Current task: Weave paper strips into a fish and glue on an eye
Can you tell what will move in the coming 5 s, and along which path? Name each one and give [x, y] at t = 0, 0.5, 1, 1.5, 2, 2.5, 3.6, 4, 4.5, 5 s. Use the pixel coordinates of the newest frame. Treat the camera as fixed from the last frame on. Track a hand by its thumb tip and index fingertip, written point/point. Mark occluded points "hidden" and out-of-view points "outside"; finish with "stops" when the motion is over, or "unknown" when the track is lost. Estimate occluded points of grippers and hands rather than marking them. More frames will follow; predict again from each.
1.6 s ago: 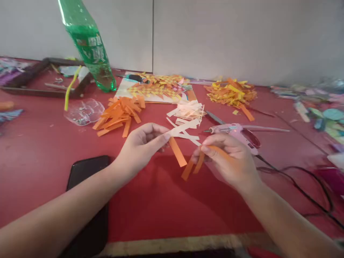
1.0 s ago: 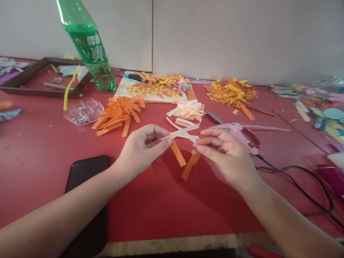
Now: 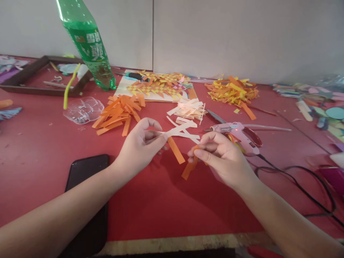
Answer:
cream paper strip with an orange strip attached: [170, 134] [176, 142] [180, 145] [180, 145] [182, 149] [178, 144] stops
orange paper strip: [195, 158] [192, 170] [191, 171] [188, 165] [191, 167] [187, 158] [183, 154] [184, 153] [208, 138] [209, 137]
left hand: [170, 134]/[160, 133] [166, 152]/[178, 154] [186, 158]/[185, 158] [182, 157]/[182, 161] [185, 161]/[184, 163] [179, 155]/[178, 159] [181, 154]/[178, 158] [185, 155]/[181, 157] [181, 153]/[180, 152] [181, 154]/[182, 154]
right hand: [196, 149]/[203, 147] [186, 159]/[195, 153] [184, 161]/[191, 152] [180, 169]/[198, 159] [183, 163]/[199, 158] [183, 163]/[192, 156] [188, 157]/[184, 152] [189, 155]/[188, 158] [208, 134]/[212, 135] [210, 134]/[214, 136]

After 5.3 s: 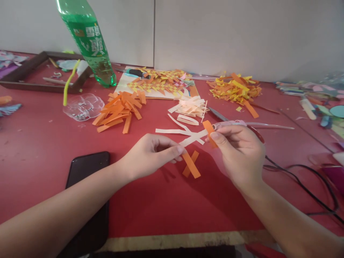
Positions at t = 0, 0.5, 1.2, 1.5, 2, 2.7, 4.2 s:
orange paper strip: [211, 133] [212, 133] [207, 137] [199, 142] [194, 147] [193, 147] [192, 154]
left hand: [187, 149]/[185, 155] [182, 144]/[186, 154] [183, 144]/[188, 154] [185, 146]/[190, 154] [186, 148]/[191, 154] [186, 147]/[189, 152] [184, 148]/[178, 142]
right hand: [212, 132]/[217, 133] [213, 133]/[220, 134] [208, 137]/[218, 139] [201, 142]/[212, 145] [195, 149]/[206, 150] [193, 153]/[203, 151] [187, 152]/[188, 153]

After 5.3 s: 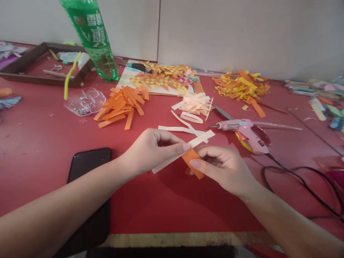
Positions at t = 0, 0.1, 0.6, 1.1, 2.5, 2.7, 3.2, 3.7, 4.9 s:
cream paper strip with an orange strip attached: [187, 149] [186, 149] [185, 147] [186, 147] [185, 142] [181, 131] [183, 134] [182, 134] [174, 155]
orange paper strip: [196, 159] [195, 159] [196, 159] [197, 162] [195, 150] [194, 143] [195, 145] [193, 145] [184, 144]
left hand: [192, 146]/[187, 154] [193, 147]/[186, 153] [189, 144]/[183, 153] [188, 145]/[184, 152] [188, 140]/[185, 150] [184, 132]/[181, 142] [185, 135]/[182, 139] [184, 134]/[182, 139] [169, 153]/[173, 154]
right hand: [190, 160]/[191, 166] [189, 160]/[191, 167] [192, 155]/[194, 163] [192, 156]/[196, 168] [190, 159]/[195, 168] [201, 147]/[201, 159] [196, 153]/[197, 154] [195, 154]/[198, 160] [215, 144]/[206, 142]

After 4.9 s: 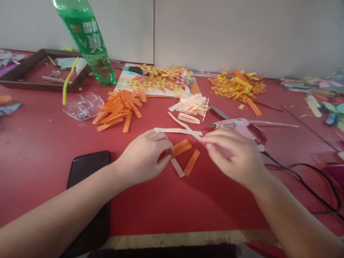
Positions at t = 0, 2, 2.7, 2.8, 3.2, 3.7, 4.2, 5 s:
cream paper strip with an orange strip attached: [171, 156] [170, 163] stops
orange paper strip: [181, 145] [176, 150] stops
pink hot glue gun: [240, 127] hidden [207, 156] [207, 155] [207, 154] [205, 155] [205, 154] [202, 155]

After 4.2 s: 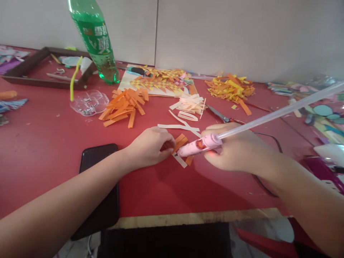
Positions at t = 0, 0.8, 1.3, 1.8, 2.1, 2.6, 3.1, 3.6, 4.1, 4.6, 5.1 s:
orange paper strip: [190, 160] [190, 160] [190, 160] [190, 160] [190, 160] [194, 162] [185, 159] [183, 130] [189, 129] stops
pink hot glue gun: [203, 145] [201, 146] [236, 125] stops
left hand: [170, 150]/[174, 150] [170, 149]/[174, 149] [171, 149]/[173, 149] [169, 149]/[172, 149] [169, 149]/[173, 149] [170, 143]/[175, 142] [188, 153]/[185, 138] [179, 130]/[174, 127] [179, 129]/[174, 126] stops
right hand: [214, 146]/[208, 154] [212, 144]/[217, 151] [238, 136]/[240, 139] [237, 126]/[241, 131] [199, 143]/[201, 144] [197, 146]/[199, 150] [187, 142]/[190, 143] [190, 136]/[193, 134] [200, 129]/[201, 128] [207, 130]/[205, 125] [201, 129]/[202, 126]

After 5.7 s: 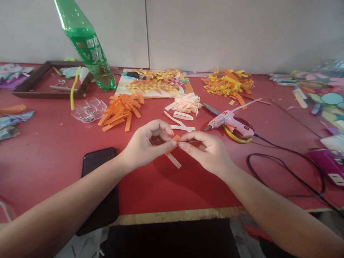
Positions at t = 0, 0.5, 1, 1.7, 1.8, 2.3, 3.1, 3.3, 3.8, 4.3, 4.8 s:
orange paper strip: [177, 140] [177, 148] [182, 147] [179, 134] [179, 136] [180, 138] [178, 145] stops
left hand: [176, 143]/[170, 136] [171, 137]/[171, 135] [159, 158]/[167, 159] [171, 143]/[164, 140] [171, 146]/[165, 141] [167, 148]/[165, 143] [159, 159]/[167, 159] [159, 161]/[167, 159] [161, 160]/[167, 159] [160, 161]/[168, 159] [161, 167]/[166, 162]
right hand: [179, 144]/[179, 142] [178, 146]/[175, 147] [176, 149]/[173, 151] [178, 138]/[182, 132] [177, 140]/[178, 139] [174, 142]/[182, 132] [175, 152]/[179, 139] [176, 152]/[178, 138] [175, 152]/[179, 139] [175, 153]/[180, 141] [176, 154]/[180, 142]

